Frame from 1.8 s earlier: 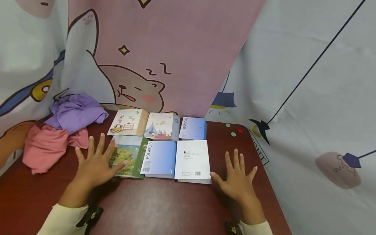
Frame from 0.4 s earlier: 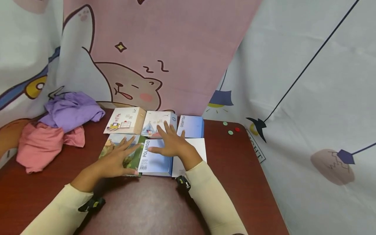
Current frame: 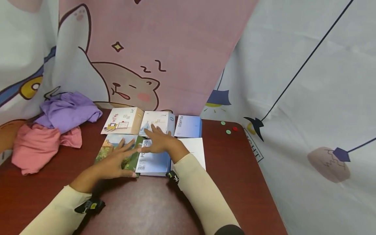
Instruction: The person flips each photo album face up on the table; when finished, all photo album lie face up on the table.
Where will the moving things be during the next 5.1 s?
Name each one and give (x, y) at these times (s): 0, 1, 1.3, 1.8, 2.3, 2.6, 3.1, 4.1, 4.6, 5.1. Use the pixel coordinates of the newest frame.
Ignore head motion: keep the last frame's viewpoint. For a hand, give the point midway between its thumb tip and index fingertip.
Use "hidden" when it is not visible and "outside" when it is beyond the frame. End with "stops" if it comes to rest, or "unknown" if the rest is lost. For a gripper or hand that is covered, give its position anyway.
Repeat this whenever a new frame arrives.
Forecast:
green landscape-painting photo album: (119, 155) (118, 155) (118, 156) (118, 155) (118, 154) (118, 152) (118, 150) (123, 144) (119, 146) (118, 149)
left hand: (142, 161) (140, 165) (138, 166) (135, 165) (128, 163) (126, 161) (125, 156) (127, 142) (116, 140) (107, 144)
right hand: (144, 139) (145, 142) (142, 144) (140, 144) (136, 141) (136, 139) (135, 136) (133, 125) (124, 134) (122, 143)

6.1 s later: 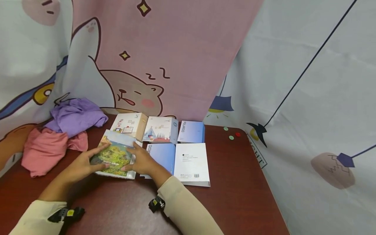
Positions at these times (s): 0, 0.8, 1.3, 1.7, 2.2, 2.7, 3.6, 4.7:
left hand: (113, 155) (111, 161) (118, 156) (150, 159) (165, 164) (173, 173) (177, 175) (176, 173)
right hand: (126, 158) (125, 161) (128, 157) (151, 148) (171, 144) (178, 148) (183, 146) (178, 147)

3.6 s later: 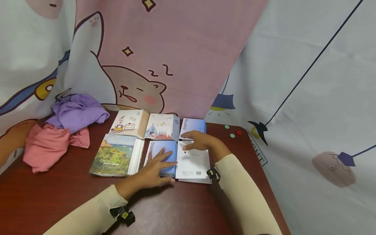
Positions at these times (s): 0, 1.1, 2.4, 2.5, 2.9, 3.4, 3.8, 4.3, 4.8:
blue Polaroid photo album: (161, 159) (159, 159) (164, 154) (165, 154) (167, 154) (167, 153) (166, 153) (165, 154) (163, 156)
left hand: (180, 172) (179, 171) (175, 162) (175, 163) (174, 163) (175, 161) (173, 156) (168, 154) (164, 155)
right hand: (186, 144) (180, 145) (178, 143) (178, 143) (178, 141) (174, 138) (171, 136) (169, 134) (167, 140)

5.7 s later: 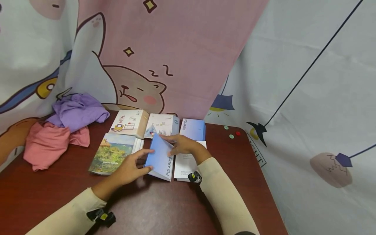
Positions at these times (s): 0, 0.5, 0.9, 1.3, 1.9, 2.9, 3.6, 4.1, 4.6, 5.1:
left hand: (158, 160) (154, 161) (153, 162) (152, 161) (152, 157) (187, 164) (208, 172) (210, 174) (212, 176) (212, 176)
right hand: (167, 146) (168, 149) (168, 151) (169, 151) (174, 147) (206, 143) (210, 148) stops

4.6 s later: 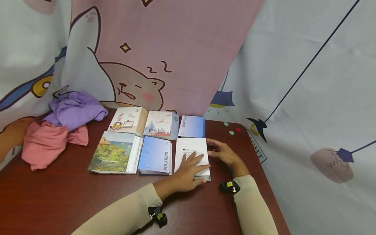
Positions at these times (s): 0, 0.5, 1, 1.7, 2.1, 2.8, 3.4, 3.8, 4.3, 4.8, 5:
white photo album: (192, 159) (192, 159) (192, 159) (197, 156) (201, 154) (201, 151) (201, 151) (201, 154) (199, 157) (199, 160) (199, 160)
left hand: (213, 174) (212, 174) (212, 174) (215, 169) (213, 165) (210, 161) (209, 157) (204, 158) (201, 158) (199, 162) (199, 163)
right hand: (210, 147) (209, 146) (211, 148) (212, 142) (213, 139) (210, 136) (209, 130) (201, 133) (198, 140) (200, 145) (200, 146)

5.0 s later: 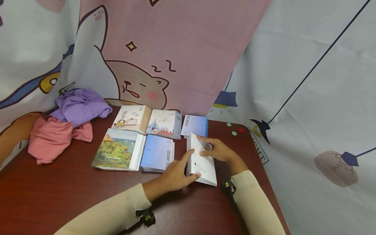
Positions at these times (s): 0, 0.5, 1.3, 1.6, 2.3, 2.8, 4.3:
left hand: (201, 162) (196, 167) (195, 168) (192, 168) (191, 163) (173, 139) (146, 126)
right hand: (202, 146) (203, 152) (200, 153) (199, 153) (202, 149) (192, 139) (175, 130)

